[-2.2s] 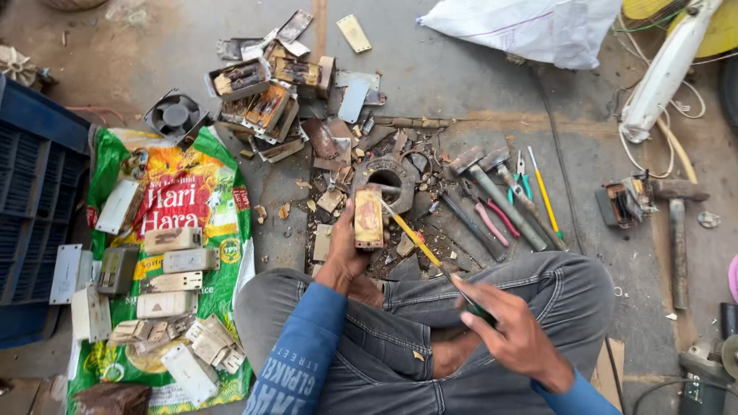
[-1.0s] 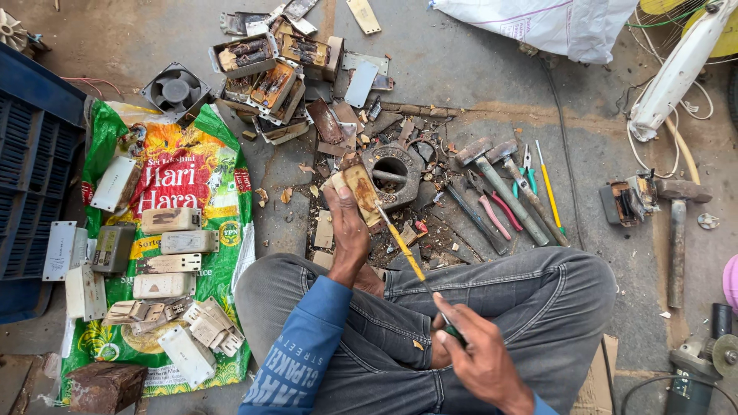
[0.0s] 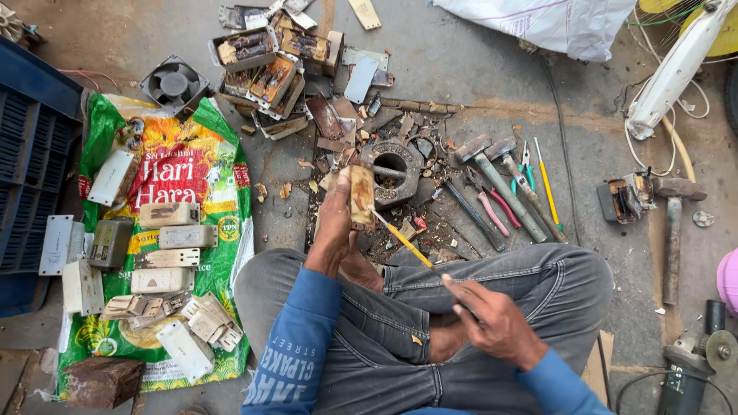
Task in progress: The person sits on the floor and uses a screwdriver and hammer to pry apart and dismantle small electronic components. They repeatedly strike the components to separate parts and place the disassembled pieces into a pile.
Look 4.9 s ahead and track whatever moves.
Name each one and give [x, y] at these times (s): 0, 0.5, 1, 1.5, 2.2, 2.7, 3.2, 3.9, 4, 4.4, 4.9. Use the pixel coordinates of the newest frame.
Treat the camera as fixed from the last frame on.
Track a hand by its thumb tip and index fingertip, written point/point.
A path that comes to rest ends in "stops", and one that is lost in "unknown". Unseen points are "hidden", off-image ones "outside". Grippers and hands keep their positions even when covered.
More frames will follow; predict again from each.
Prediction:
beige rust-stained rectangular electronic component: [361, 196] [378, 210] [377, 206] [377, 200] [339, 198] [318, 193] [307, 197] [327, 193] [325, 190] [327, 191] [332, 193]
long screwdriver with green handle and yellow shaft: [432, 269] [456, 273] [445, 279] [442, 279] [423, 281] [374, 289] [382, 293] [437, 262] [429, 261] [395, 264] [395, 260]
left hand: [341, 182]/[347, 175] [363, 187]/[381, 192] [362, 185]/[380, 192] [359, 182]/[377, 187] [319, 182]/[339, 178] [292, 182]/[316, 174] [291, 190]/[311, 180] [306, 173]/[331, 173] [293, 174]/[315, 166] [289, 174]/[317, 168] [296, 171]/[328, 169]
right hand: [459, 308]/[447, 279] [488, 311]/[471, 280] [468, 319]/[459, 286] [463, 320]/[454, 287] [445, 316]/[429, 286] [383, 328]/[378, 295] [403, 325]/[388, 300] [467, 286]/[439, 262] [454, 293]/[439, 268] [418, 304]/[407, 273] [414, 305]/[406, 271]

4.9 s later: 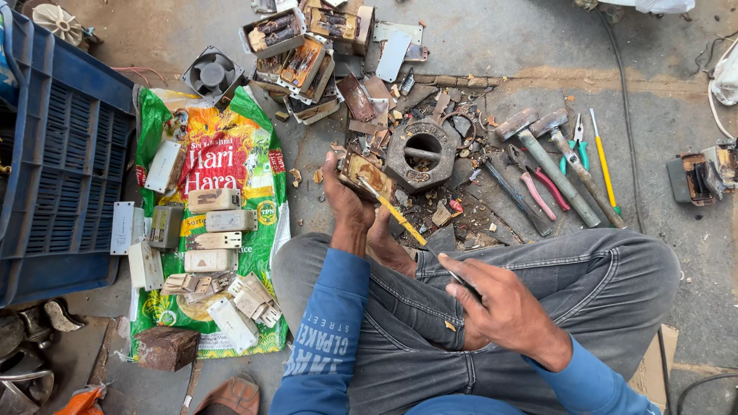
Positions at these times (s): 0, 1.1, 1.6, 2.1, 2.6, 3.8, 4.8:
beige rust-stained rectangular electronic component: [364, 176] [378, 195] [366, 183] [352, 184] [348, 183] [352, 190] [354, 190]
long screwdriver with green handle and yellow shaft: [428, 247] [453, 197] [426, 263] [417, 267] [416, 278] [432, 278] [433, 258]
left hand: [328, 155]/[359, 152] [336, 171]/[361, 168] [329, 168]/[348, 163] [317, 178]/[336, 176] [327, 181]/[347, 178] [311, 187]/[329, 173] [317, 185]/[338, 166]
right hand: [448, 294]/[439, 259] [454, 243]/[456, 213] [448, 307]/[437, 271] [435, 315]/[427, 283] [434, 318]/[424, 286] [460, 322]/[447, 290] [447, 295]/[443, 265]

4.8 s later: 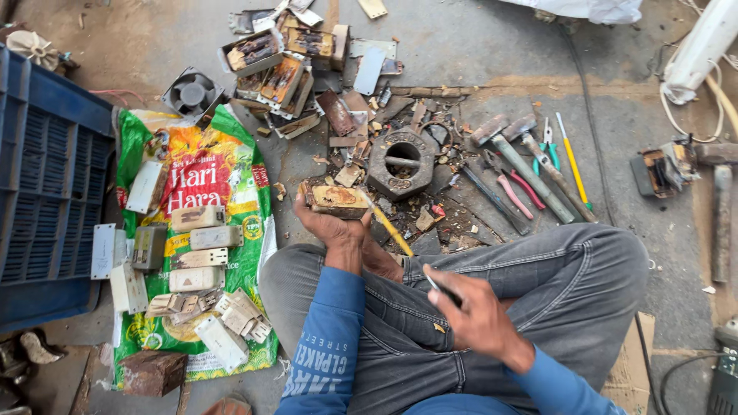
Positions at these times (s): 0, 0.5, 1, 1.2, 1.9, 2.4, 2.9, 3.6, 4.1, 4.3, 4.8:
beige rust-stained rectangular electronic component: [337, 199] [376, 151] [388, 160] [390, 163] stops
long screwdriver with green handle and yellow shaft: [415, 259] [455, 246] [455, 232] [454, 221] [420, 154] [359, 143] [339, 138] [346, 137] [391, 141] [393, 149] [389, 138]
pliers with pink and red handles: [507, 178] [507, 178] [507, 178] [507, 178] [507, 178] [507, 178] [509, 180] [529, 152] [554, 113] [439, 146] [495, 129]
left hand: [300, 197]/[320, 177] [387, 146]/[358, 144] [398, 181]/[368, 158] [404, 187]/[376, 162] [419, 163]/[420, 136] [383, 146]/[368, 118] [348, 133]/[333, 113] [355, 135]/[344, 116] [401, 155]/[390, 132] [404, 155]/[395, 132] [397, 150]/[388, 129]
right hand: [430, 294]/[425, 265] [466, 286]/[461, 256] [466, 279]/[465, 241] [472, 261]/[467, 229] [425, 171]/[439, 123] [524, 158]/[527, 142] [502, 191]/[516, 181] [537, 181]/[522, 145] [514, 161]/[539, 158] [465, 191]/[460, 158] [472, 150]/[500, 106]

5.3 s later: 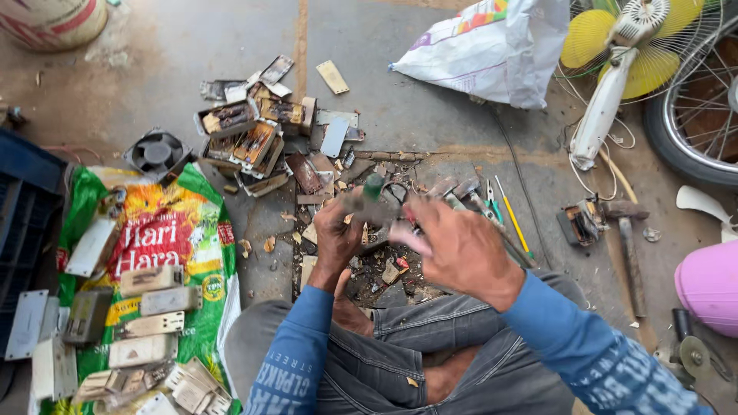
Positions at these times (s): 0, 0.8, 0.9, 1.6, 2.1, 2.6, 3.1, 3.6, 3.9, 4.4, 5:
long screwdriver with green handle and yellow shaft: [371, 190] [357, 187] [359, 187] [380, 195] [372, 204] [351, 194] [357, 194] [357, 198] [343, 197] [321, 195] [346, 192]
pliers with pink and red handles: [401, 219] [454, 202] [455, 204] [626, 173] [417, 212] [459, 218] [571, 134] [451, 150] [454, 185] [462, 202] [460, 200]
left hand: [368, 208]/[363, 190] [360, 196]/[360, 179] [362, 196]/[363, 179] [374, 205]/[379, 185] [369, 210]/[374, 189] [354, 199]/[351, 186] [364, 199]/[360, 187] [365, 203]/[362, 197] [348, 198]/[341, 191] [326, 194]/[318, 191] [352, 198]/[349, 185]
right hand: [406, 241]/[412, 215] [445, 237]/[461, 210] [444, 239]/[460, 212] [498, 191]/[536, 155] [433, 238]/[437, 214] [462, 251]/[470, 222] [507, 172]/[544, 153] [455, 188]/[466, 161] [456, 214]/[466, 186] [461, 236]/[471, 210] [461, 234]/[472, 208]

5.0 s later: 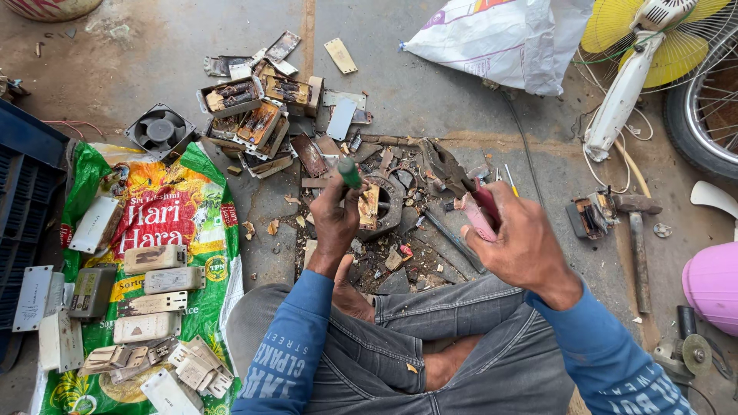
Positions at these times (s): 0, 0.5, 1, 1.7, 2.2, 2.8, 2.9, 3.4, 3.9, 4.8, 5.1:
long screwdriver with green handle and yellow shaft: [352, 179] [386, 188] [382, 182] [367, 184] [338, 168] [302, 183] [306, 192] [318, 171] [339, 183] [421, 243] [426, 242]
pliers with pink and red handles: [469, 193] [429, 186] [520, 165] [446, 183] [414, 214] [403, 206] [407, 204] [399, 214] [422, 237] [470, 261] [508, 273]
left hand: [357, 185]/[354, 171] [377, 190]/[386, 170] [375, 190]/[381, 166] [366, 192]/[367, 174] [341, 168]/[339, 157] [291, 168]/[288, 162] [288, 172]/[286, 171] [316, 162]/[308, 153] [349, 184]/[342, 174] [414, 244]/[430, 232] [424, 249]/[439, 236]
right hand: [468, 226]/[481, 200] [449, 202]/[458, 179] [477, 175]/[484, 151] [445, 223]/[455, 194] [428, 245]/[435, 224] [418, 228]/[424, 212] [421, 226]/[428, 211] [418, 242]/[425, 223] [437, 267]/[445, 250] [460, 293]/[471, 268] [487, 305]/[500, 288]

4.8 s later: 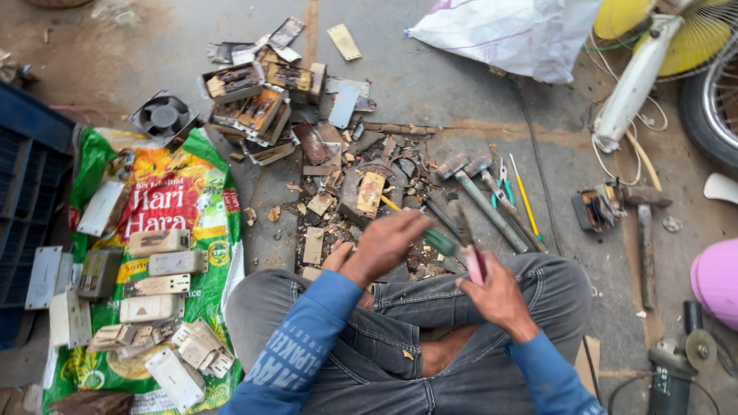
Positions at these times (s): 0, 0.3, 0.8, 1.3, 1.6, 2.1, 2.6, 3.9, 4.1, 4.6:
beige rust-stained rectangular electronic component: [369, 194] [369, 194] [369, 194] [369, 194] [369, 194] [369, 194] [369, 194] [381, 187] [366, 200] [342, 203]
long screwdriver with green handle and yellow shaft: [420, 229] [425, 228] [434, 230] [437, 228] [435, 229] [431, 227] [423, 236] [445, 255] [450, 268] [402, 275]
pliers with pink and red handles: [469, 249] [506, 261] [508, 278] [594, 307] [514, 289] [478, 277] [485, 300] [473, 225] stops
left hand: [412, 231]/[429, 219] [423, 235]/[438, 223] [428, 235]/[452, 215] [429, 235]/[455, 214] [429, 235]/[457, 215] [426, 237]/[445, 219] [423, 242]/[438, 227] [357, 159]/[381, 167] [344, 160]/[378, 168] [325, 178]/[345, 178]
right hand: [459, 281]/[471, 256] [485, 294]/[500, 276] [496, 287]/[513, 273] [524, 288]/[538, 302] [495, 280]/[511, 286] [476, 280]/[490, 277] [504, 317]/[506, 291] [453, 272]/[442, 267] [462, 285]/[443, 271] [412, 301]/[404, 266]

